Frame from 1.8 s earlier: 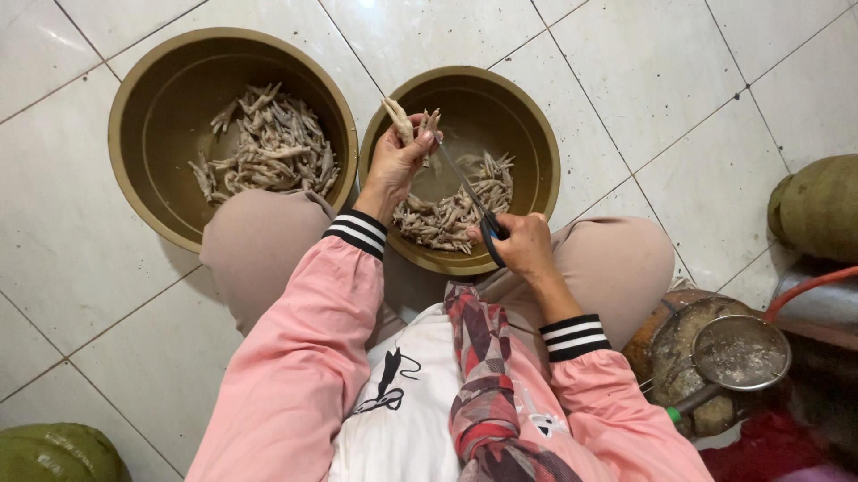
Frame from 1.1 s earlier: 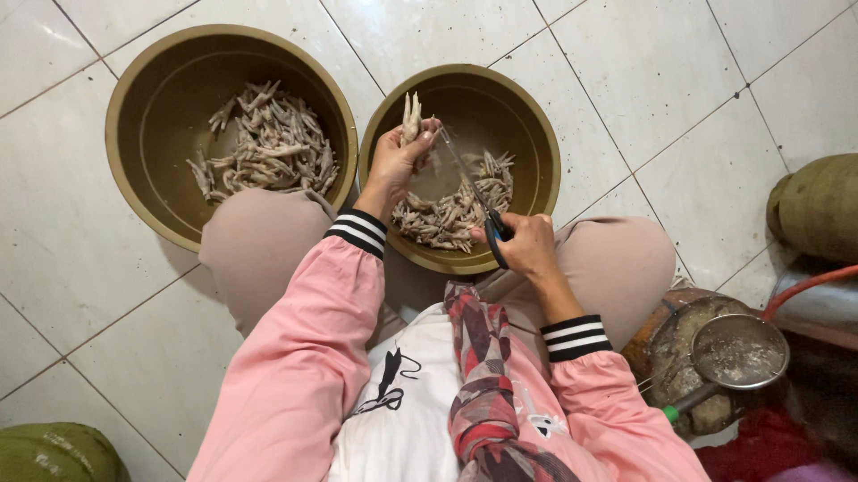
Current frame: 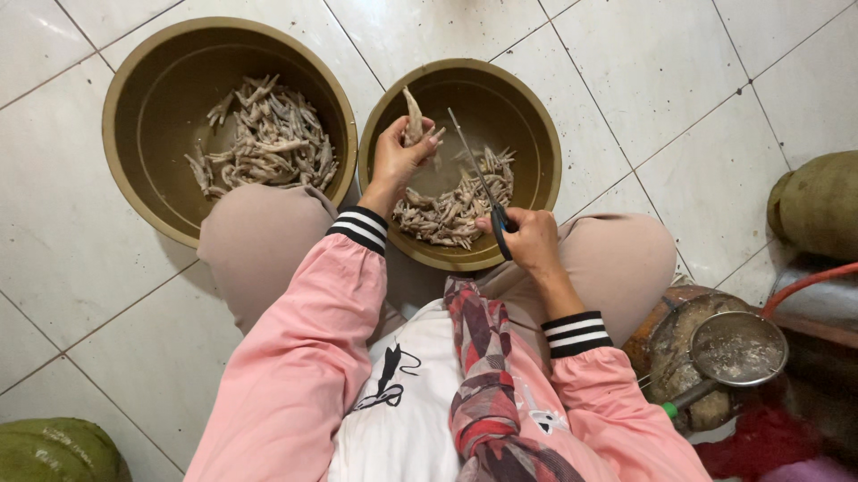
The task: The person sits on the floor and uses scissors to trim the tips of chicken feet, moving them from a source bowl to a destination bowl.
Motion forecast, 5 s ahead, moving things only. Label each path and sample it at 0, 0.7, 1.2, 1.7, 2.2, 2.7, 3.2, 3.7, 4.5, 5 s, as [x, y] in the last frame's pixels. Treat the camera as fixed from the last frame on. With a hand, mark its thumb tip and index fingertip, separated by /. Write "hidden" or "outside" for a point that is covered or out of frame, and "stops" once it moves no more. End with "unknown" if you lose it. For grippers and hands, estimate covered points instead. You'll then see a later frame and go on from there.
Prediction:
pale chicken foot: [414, 118] [403, 117] [340, 86] hidden hidden hidden hidden hidden hidden hidden
pale chicken foot: hidden hidden hidden [425, 121] [429, 131] [433, 132] [429, 137] [441, 146] [446, 147] [454, 139]
left hand: [439, 139]/[431, 122] [424, 133]/[414, 124] [372, 99]/[356, 79] [430, 124]/[427, 111] [442, 133]/[437, 127] [438, 137]/[441, 132] [436, 141]/[437, 121] [447, 156]/[451, 137] [446, 149]/[449, 140] [451, 145]/[436, 123]
right hand: [474, 225]/[500, 239] [479, 216]/[506, 236] [476, 222]/[488, 224] [471, 227]/[501, 242] [470, 228]/[497, 242] [470, 228]/[494, 242] [474, 221]/[501, 240] stops

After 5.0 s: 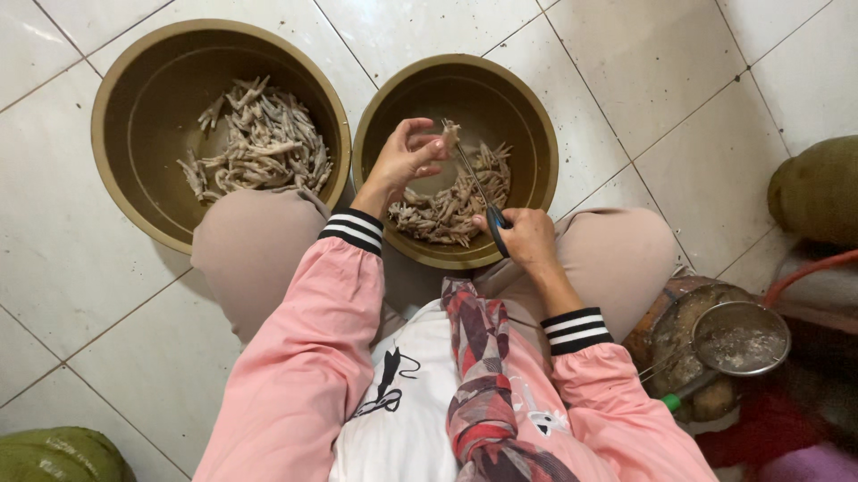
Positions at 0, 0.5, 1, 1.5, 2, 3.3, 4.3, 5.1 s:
black and blue scissors: [485, 202] [482, 197] [475, 202] [497, 181] [572, 118] [580, 92] [495, 209] [492, 198]
pale chicken foot: [446, 137] [429, 137] [423, 161] [361, 152] hidden hidden hidden hidden
handful of chicken feet: hidden hidden hidden hidden hidden [442, 147] [436, 115] [429, 116]
left hand: [444, 143]/[428, 121] [449, 136]/[445, 127] [442, 161]/[440, 155] [364, 152]/[357, 147] [470, 188]/[414, 213] [447, 153]/[455, 135] [460, 115]/[457, 116] [454, 122]/[450, 122]
right hand: [474, 220]/[500, 240] [466, 216]/[491, 234] [459, 218]/[489, 242] [489, 201]/[519, 215] [549, 143]/[583, 161] [557, 113]/[580, 144] [475, 231]/[498, 240] [471, 216]/[497, 235]

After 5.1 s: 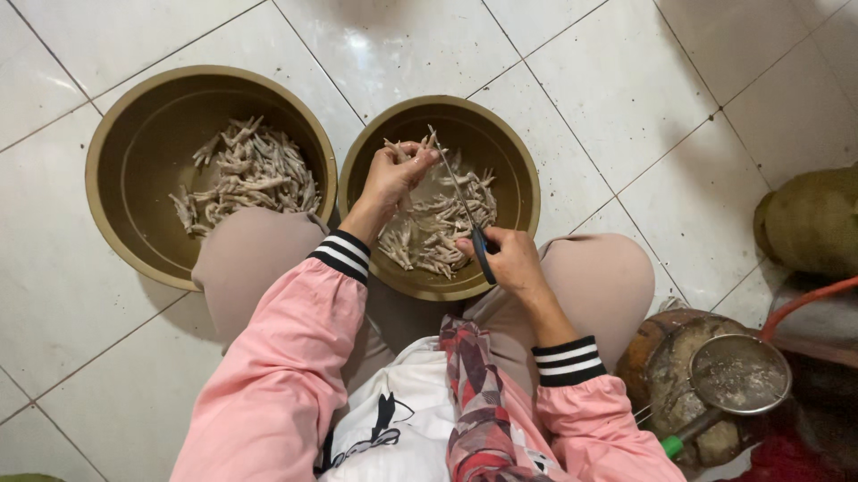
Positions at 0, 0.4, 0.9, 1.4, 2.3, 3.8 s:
black and blue scissors: [473, 225] [479, 225] [478, 226] [472, 236] [479, 229] [493, 220]
handful of chicken feet: [412, 149] [409, 149] [416, 160] [405, 153] [417, 161] [368, 150]
left hand: [436, 154]/[433, 154] [424, 144]/[427, 151] [441, 168]/[439, 155] [423, 161]/[418, 152] [437, 180]/[439, 161] [380, 144]/[372, 145]
right hand: [452, 243]/[479, 262] [460, 244]/[481, 268] [463, 243]/[485, 262] [456, 257]/[485, 275] [465, 244]/[488, 266] [472, 232]/[489, 264]

